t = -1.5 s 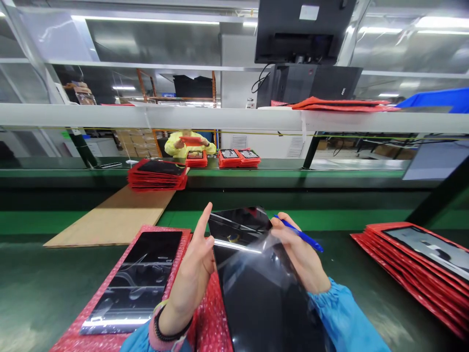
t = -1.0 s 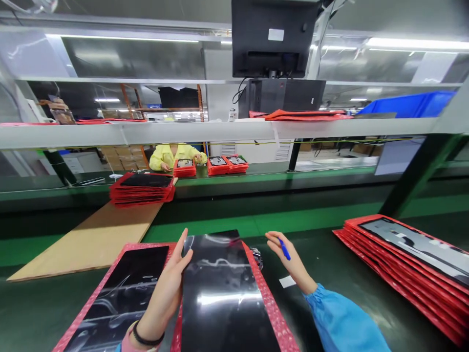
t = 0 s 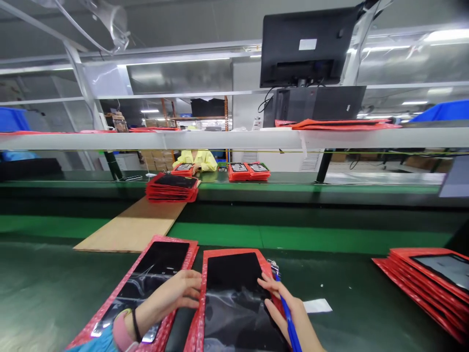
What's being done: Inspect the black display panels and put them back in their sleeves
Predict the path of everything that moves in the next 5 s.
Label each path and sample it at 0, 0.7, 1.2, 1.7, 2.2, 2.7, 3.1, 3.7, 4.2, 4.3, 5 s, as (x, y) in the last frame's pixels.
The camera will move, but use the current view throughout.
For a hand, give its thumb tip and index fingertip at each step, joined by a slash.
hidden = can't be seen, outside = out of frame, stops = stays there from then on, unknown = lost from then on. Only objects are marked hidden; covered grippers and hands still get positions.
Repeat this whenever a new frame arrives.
blue pen: (289, 318) (305, 309) (303, 335) outside outside outside (358, 318) (323, 287) (321, 291) (325, 293) (323, 281)
black display panel: (236, 305) (189, 311) (133, 295) (142, 286) stops
black display panel: hidden (232, 324) (232, 324) (232, 324) (232, 324) (237, 320) (241, 298) (239, 260) (235, 258) (235, 259) (249, 255)
red bubble-wrap sleeve: (234, 305) (192, 315) (135, 300) (162, 262) stops
left hand: (206, 277)/(202, 277) (189, 271)/(195, 246) (144, 264)/(147, 256) (184, 282)/(183, 279) (198, 305)/(199, 293) (228, 329)/(232, 295) (222, 264)/(219, 243) (219, 238)/(206, 217) (217, 244)/(205, 223) (217, 244)/(204, 222) (230, 273)/(255, 265)
right hand: (266, 297)/(263, 288) (282, 301)/(277, 286) unknown

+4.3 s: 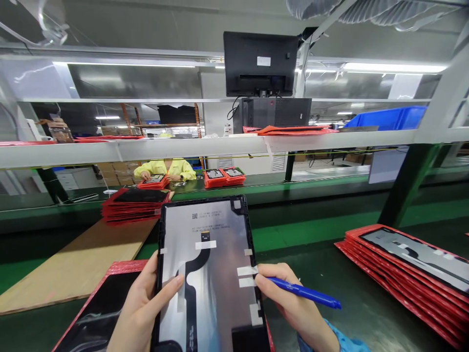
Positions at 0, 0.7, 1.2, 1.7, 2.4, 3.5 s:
blue pen: (300, 291) (297, 279) (295, 311) (311, 313) (281, 324) (304, 314)
black display panel: (210, 279) (225, 270) (228, 271) (235, 271) (199, 261) (202, 288)
left hand: (188, 266)/(174, 240) (208, 294)/(233, 279) (202, 297)/(211, 305) (180, 256)/(181, 254) (139, 259)/(143, 253) (151, 260)/(150, 269)
right hand: (257, 277)/(256, 290) (275, 272)/(260, 262) (272, 308)/(245, 259) (288, 306)/(258, 259) (246, 324)/(235, 271) (253, 293)/(246, 302)

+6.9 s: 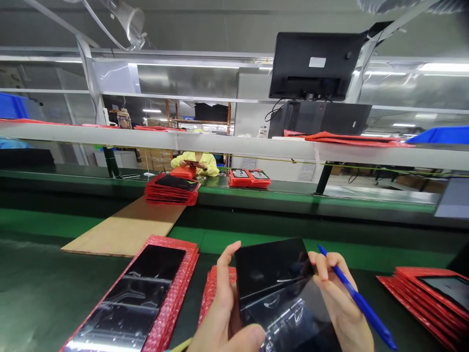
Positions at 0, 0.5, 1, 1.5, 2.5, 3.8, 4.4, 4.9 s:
blue pen: (356, 296) (357, 285) (343, 275) (340, 273) (341, 292) outside outside outside
black display panel: (286, 303) (287, 307) (290, 309) (290, 305) (289, 319) (252, 345) (240, 342) (131, 301)
red bubble-wrap sleeve: (216, 298) (216, 298) (216, 298) (216, 298) (216, 298) (248, 339) (240, 340) (133, 307)
left hand: (261, 310)/(234, 242) (242, 260)/(231, 233) (244, 263)/(232, 231) (240, 262)/(234, 231) (235, 263)/(224, 236) (208, 321)/(204, 316) (212, 311)/(212, 284) (137, 270)/(141, 262)
right hand: (316, 268)/(329, 273) (322, 268)/(332, 260) (310, 262)/(317, 258) (313, 256)/(321, 253) (312, 261)/(316, 256) (284, 325)/(280, 320) (307, 317)/(291, 304) (292, 333)/(283, 334)

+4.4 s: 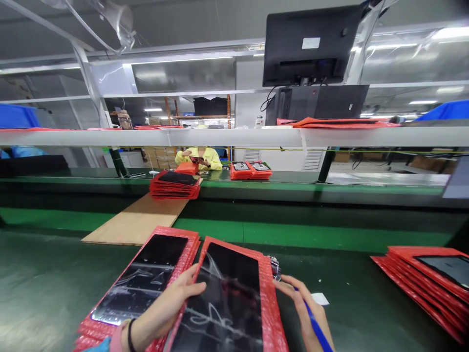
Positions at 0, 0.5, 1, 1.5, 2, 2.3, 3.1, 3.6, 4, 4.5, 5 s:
blue pen: (314, 323) (303, 327) (294, 350) outside (309, 338) (334, 301) (323, 287) (317, 280) (321, 287) (321, 275) (318, 274)
black display panel: (224, 303) (140, 279) (151, 266) (169, 245) stops
black display panel: hidden (232, 309) (232, 309) (232, 309) (236, 307) (232, 287) (242, 251) (240, 246) (241, 246) (240, 248) (241, 251)
red bubble-wrap sleeve: (226, 303) (142, 284) (152, 269) (170, 244) stops
left hand: (206, 284)/(209, 264) (144, 255)/(148, 249) unknown
right hand: (292, 289)/(280, 279) (276, 300)/(270, 303) (252, 339)/outside outside (265, 317)/(273, 330) (300, 271)/(287, 268) (275, 284)/(268, 268) (277, 262)/(269, 258) (270, 259)/(272, 264) (282, 253)/(273, 256) (277, 255)/(278, 258)

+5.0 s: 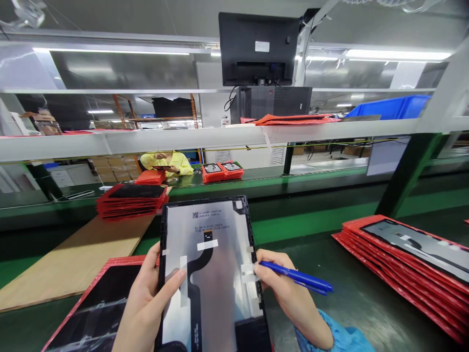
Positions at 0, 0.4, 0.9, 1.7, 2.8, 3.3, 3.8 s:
blue pen: (295, 275) (295, 280) (293, 267) (226, 336) (294, 271) (294, 297) (315, 299)
black display panel: (211, 279) (215, 279) (208, 280) (205, 276) (230, 262) (234, 264) (245, 263)
left hand: (188, 259)/(166, 235) (191, 263)/(175, 239) (179, 254)/(166, 230) (180, 248)/(172, 227) (205, 284)/(232, 272) (215, 308)/(225, 316) (181, 248)/(182, 251)
right hand: (254, 264)/(256, 267) (248, 260)/(268, 278) (267, 235)/(253, 233) outside (277, 261)/(254, 269) (273, 299)/(246, 256) (294, 297)/(253, 281)

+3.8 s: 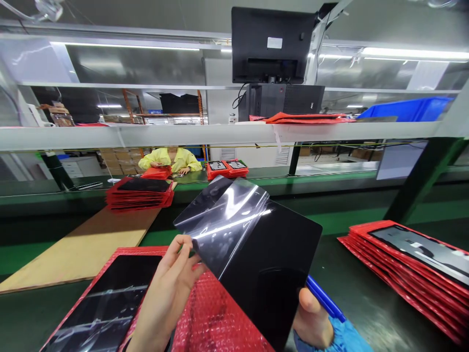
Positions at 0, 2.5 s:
blue pen: (325, 298) (308, 319)
black display panel: (253, 259) (205, 271)
left hand: (191, 241)/(192, 244) (158, 251)/(162, 257)
right hand: (303, 295)/(261, 277) (259, 289)/(250, 277)

